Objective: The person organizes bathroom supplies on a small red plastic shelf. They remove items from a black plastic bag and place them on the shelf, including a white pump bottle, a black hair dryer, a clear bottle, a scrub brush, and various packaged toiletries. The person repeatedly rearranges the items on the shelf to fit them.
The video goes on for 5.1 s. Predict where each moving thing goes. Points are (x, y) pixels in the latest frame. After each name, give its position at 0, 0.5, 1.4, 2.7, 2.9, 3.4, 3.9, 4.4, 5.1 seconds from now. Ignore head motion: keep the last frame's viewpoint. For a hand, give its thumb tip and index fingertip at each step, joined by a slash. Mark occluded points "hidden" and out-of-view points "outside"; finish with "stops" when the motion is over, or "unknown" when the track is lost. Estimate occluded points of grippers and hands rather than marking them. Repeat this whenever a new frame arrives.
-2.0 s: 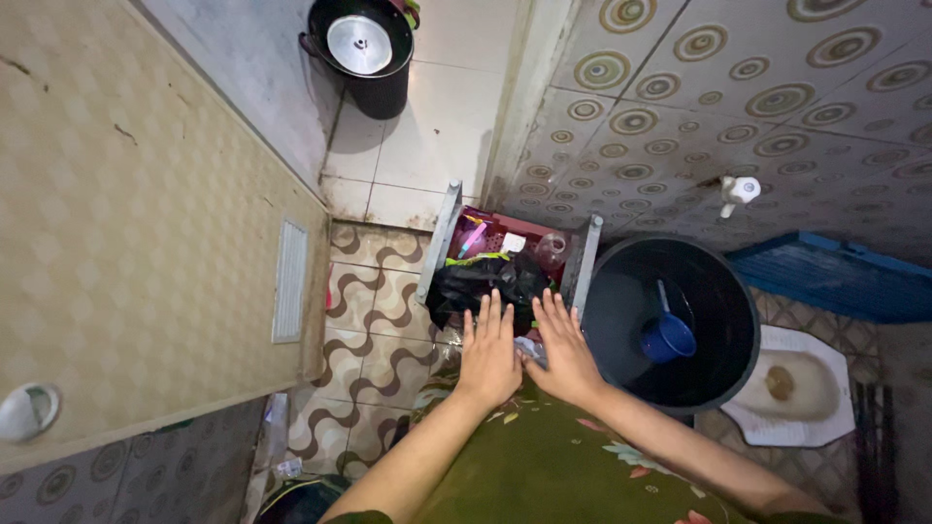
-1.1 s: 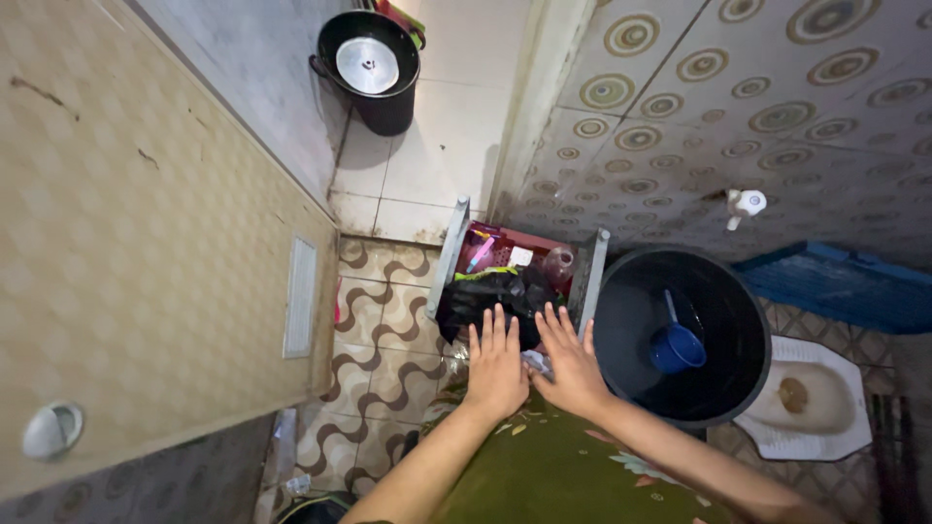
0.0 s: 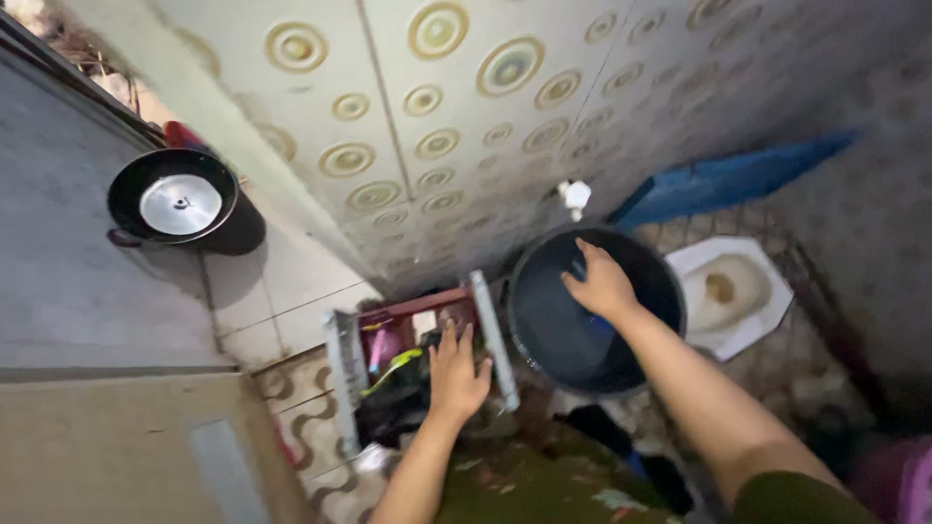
white tap handle: (577, 195) (568, 206) (606, 188) (606, 188) (606, 188) (606, 188) hidden hidden hidden
left hand: (488, 362)/(465, 325) (551, 339)/(527, 302) (422, 419)/(398, 384) outside/(388, 523) outside/(410, 522) (428, 502)/(418, 476) (427, 412)/(426, 395) (450, 386)/(449, 361) (451, 387)/(450, 367)
right hand: (566, 275)/(582, 238) (562, 229)/(567, 208) (553, 417)/(555, 375) (551, 479)/(533, 457) (524, 490)/(505, 470) (496, 472)/(485, 449) (455, 410)/(464, 373) (459, 382)/(465, 355) (460, 380)/(470, 356)

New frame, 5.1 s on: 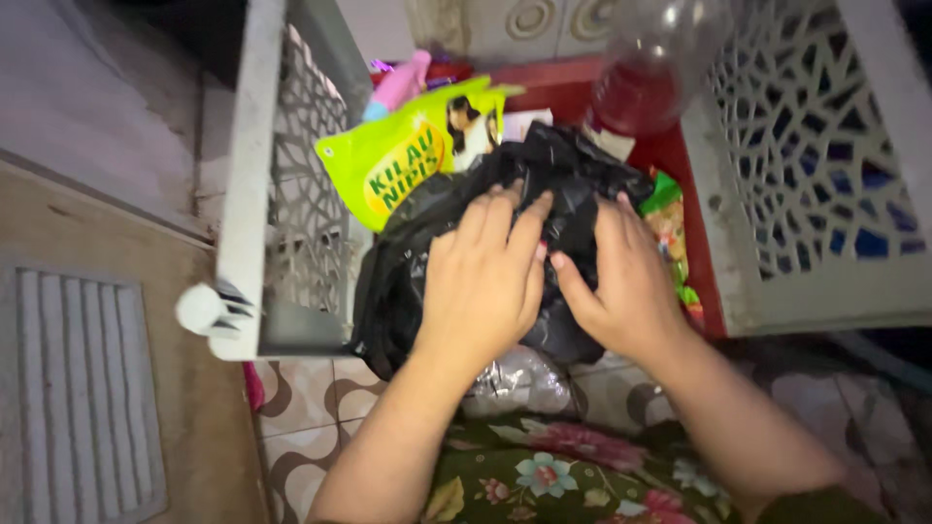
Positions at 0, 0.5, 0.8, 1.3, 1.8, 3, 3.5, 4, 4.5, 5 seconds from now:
white pump bottle: hidden hidden hidden (578, 385) (578, 385) (569, 316) (564, 334) (571, 463) (587, 479) (321, 512)
left hand: (541, 254)/(544, 195) (538, 253)/(541, 191) (539, 261)/(542, 200) (536, 270)/(548, 204) (468, 431)/(483, 422) (509, 397)/(505, 356) (531, 407)/(523, 363) (545, 481)/(553, 402) (568, 512)/(574, 395) outside/(274, 411)
right hand: (557, 258)/(589, 196) (563, 260)/(588, 196) (557, 268)/(587, 215) (564, 287)/(597, 225) (561, 414)/(570, 407) (591, 335)/(597, 296) (600, 351)/(590, 314) (611, 497)/(581, 406) (594, 497)/(621, 390) (370, 516)/(338, 428)

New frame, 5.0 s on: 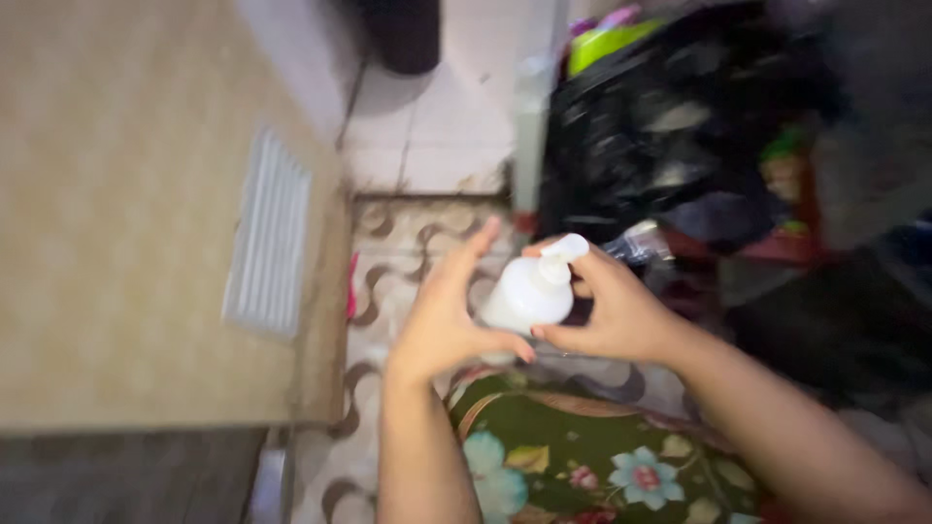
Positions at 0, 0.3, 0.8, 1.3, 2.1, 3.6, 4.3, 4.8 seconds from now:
white pump bottle: (527, 295) (450, 307) (473, 327) stops
large black plastic bag: (677, 131) (677, 131) (677, 131) (677, 131) (702, 278) outside stops
black and orange hair dryer: (556, 270) (556, 270) (556, 270) (556, 270) (556, 270) (556, 270) (556, 270) (573, 283)
left hand: (525, 357)/(490, 231) (431, 299)/(433, 291) (469, 337)/(467, 324) (485, 266)/(469, 228) (710, 345)/(617, 212) (538, 282)/(542, 268) (539, 296)/(549, 278) (541, 293)/(553, 275)
right hand: (540, 332)/(532, 258) (459, 330)/(449, 292) (475, 344)/(475, 310) (627, 206)/(678, 113) (747, 258)/(778, 226) (601, 281)/(603, 261) (599, 277)/(605, 260) (561, 266)/(573, 248)

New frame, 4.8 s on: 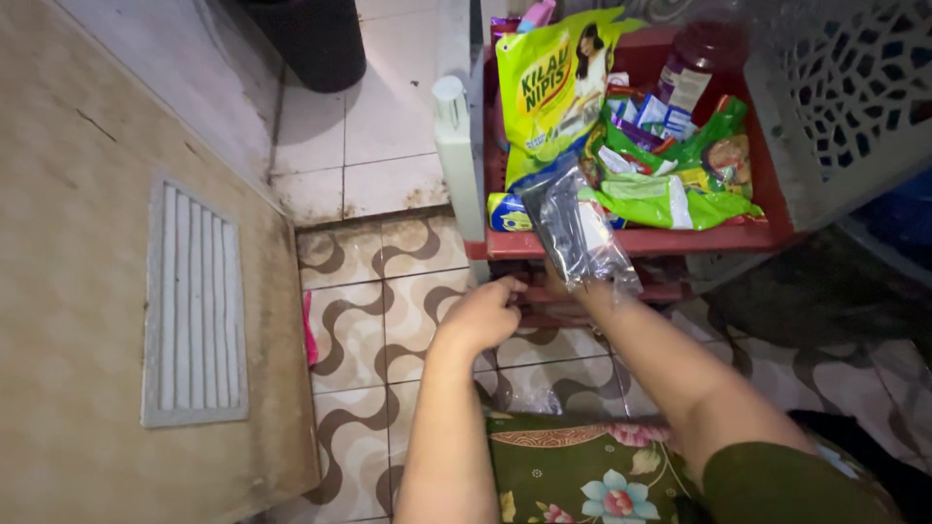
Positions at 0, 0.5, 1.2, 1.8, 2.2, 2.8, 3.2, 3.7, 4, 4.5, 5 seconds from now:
black and orange hair dryer: (542, 292) (565, 311) (663, 296) (637, 289) (628, 282) (707, 241) (896, 65) outside outside outside outside
lime green Kilau Nipis pouch: (556, 87) (556, 87) (556, 87) (556, 87) (556, 87) (556, 87) (556, 87) (565, 92) (571, 102) (562, 102) (544, 108)
left hand: (509, 311)/(520, 288) (533, 310)/(542, 284) (533, 286)/(574, 250) (610, 333)/(580, 237) (602, 308)/(586, 255) (636, 342)/(623, 251) (591, 200)/(555, 145) (588, 184)/(555, 122) (609, 194)/(582, 129) (565, 199)/(550, 142) (565, 208)/(545, 156)
right hand: (533, 265)/(542, 244) (585, 318)/(586, 278) (681, 340)/(636, 325) (664, 337)/(612, 332) (696, 317)/(650, 298) (723, 299)/(751, 239) (800, 168)/(884, 70) outside outside (599, 36)/outside outside

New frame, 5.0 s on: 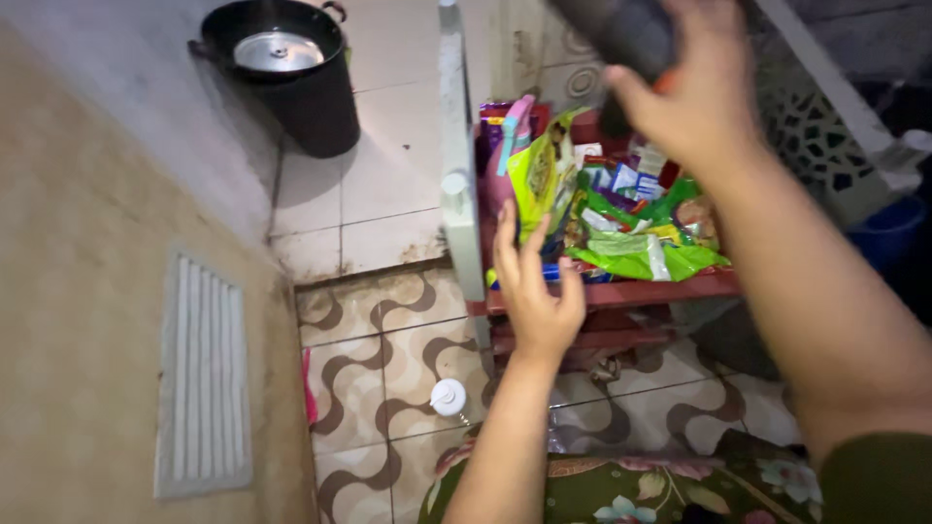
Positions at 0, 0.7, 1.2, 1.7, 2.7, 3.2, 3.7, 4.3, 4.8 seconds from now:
black and orange hair dryer: (626, 32) (718, 200) (772, 96) (717, 260) outside outside stops
clear packet with yellow label: hidden hidden hidden hidden hidden hidden (639, 303) (675, 282) (511, 235)
left hand: (563, 257)/(545, 215) (638, 312)/(612, 270) (581, 263)/(575, 243) (562, 253)/(569, 239) (581, 273)/(588, 259) (558, 284)/(563, 285) (547, 313)/(562, 313) (511, 273)/(517, 253) (514, 265)/(520, 249)
right hand: (621, 78)/(661, 2) (732, 251)/(740, 192) (755, 139)/(829, 53) (738, 285)/(730, 227) outside (672, 413)/(672, 380) (650, 302)/(664, 295) (722, 280)/(728, 246) (518, 222)/(506, 186)

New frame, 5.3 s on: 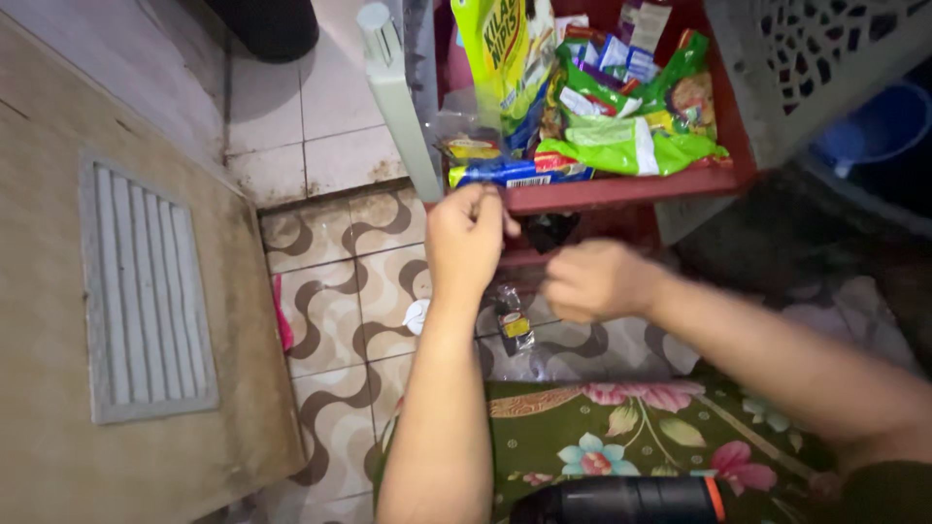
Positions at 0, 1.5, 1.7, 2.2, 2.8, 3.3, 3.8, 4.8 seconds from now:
small black bundle: (550, 230) hidden hidden (534, 237) (535, 234) (540, 237) (554, 238) (512, 239)
clear bottle with white cap: hidden hidden hidden hidden hidden hidden (623, 277) (647, 269)
left hand: (494, 192)/(505, 215) (504, 254)/(501, 268) (505, 256)/(501, 270) (520, 249)/(507, 260) (528, 252)/(506, 232) (528, 251)/(507, 230) (534, 250)/(511, 230) (588, 280)/(604, 264)
right hand: (550, 293)/(555, 287) (519, 231)/(522, 202) (527, 218)/(532, 190) (550, 228)/(543, 203) (581, 189)/(602, 170) (577, 186)/(593, 172) (617, 251)/(611, 262) (697, 344)/(627, 287)

